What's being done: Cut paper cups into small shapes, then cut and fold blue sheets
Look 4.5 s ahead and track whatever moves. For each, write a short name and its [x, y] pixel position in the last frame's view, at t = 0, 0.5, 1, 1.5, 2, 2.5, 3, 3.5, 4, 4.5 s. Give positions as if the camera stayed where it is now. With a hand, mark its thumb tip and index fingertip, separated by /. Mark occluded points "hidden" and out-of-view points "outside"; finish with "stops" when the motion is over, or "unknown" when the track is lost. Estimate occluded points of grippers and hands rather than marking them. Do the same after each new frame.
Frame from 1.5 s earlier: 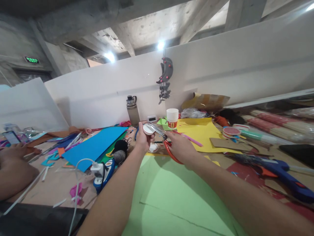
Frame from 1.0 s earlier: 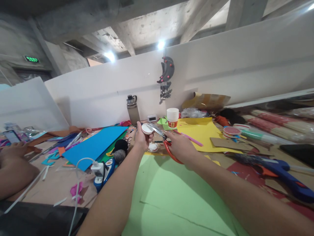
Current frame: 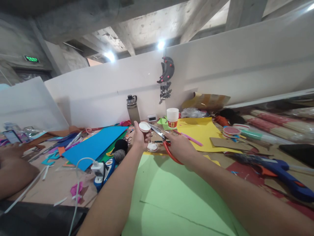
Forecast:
red-handled scissors: [164, 137] [165, 137] [166, 138] [174, 141] [178, 150] stops
cut paper cup bottom: [145, 127] [147, 128] [147, 128] [157, 129] [162, 130] [167, 131] [166, 135] [167, 135] [168, 133] [167, 132]
cut paper cup bottom: [153, 147] [153, 147] [153, 147] [153, 147] [153, 147] [153, 147] [153, 146] [160, 136] [163, 133] [162, 131]
left hand: [136, 121]/[148, 127] [139, 119]/[149, 129] [141, 119]/[150, 129] [158, 133]/[156, 123] [159, 128]/[162, 127] [157, 131]/[157, 132] [153, 152]/[154, 145] [165, 145]/[162, 133] [167, 140]/[163, 129] [164, 134]/[166, 126]
right hand: [167, 141]/[164, 134] [166, 141]/[163, 134] [171, 141]/[166, 136] [176, 142]/[175, 136] [165, 132]/[161, 124] [164, 134]/[163, 125] [164, 136]/[164, 131] [163, 140]/[163, 129] [165, 138]/[165, 126] [164, 137]/[164, 125]

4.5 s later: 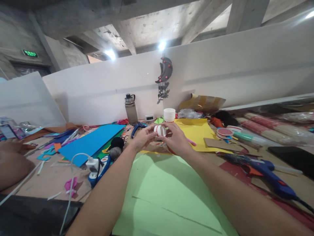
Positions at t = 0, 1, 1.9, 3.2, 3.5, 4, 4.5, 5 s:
left hand: [159, 133]/[161, 126] [159, 134]/[162, 125] [159, 134]/[161, 124] [159, 134]/[160, 123] [159, 134]/[161, 123] [160, 135]/[159, 123] [158, 134]/[158, 122] [157, 133]/[156, 121]

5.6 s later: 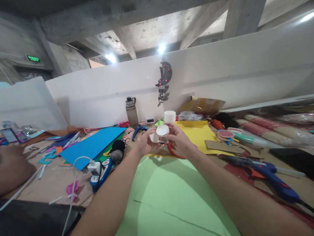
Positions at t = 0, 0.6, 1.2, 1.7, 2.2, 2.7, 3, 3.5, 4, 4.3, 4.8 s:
cut paper cup bottom: [162, 131] [161, 135] [160, 133] [158, 132] [159, 134] [157, 133] [158, 133] [158, 132] [157, 135] [158, 134] [165, 131]
right hand: [164, 136]/[164, 125] [162, 133]/[162, 131] [162, 132]/[163, 130] [162, 132]/[162, 131] [162, 133]/[161, 132] [161, 133]/[160, 132] [162, 133]/[162, 132] [161, 132]/[161, 132] [155, 140]/[156, 130] [156, 139]/[158, 131] [164, 129]/[164, 127]

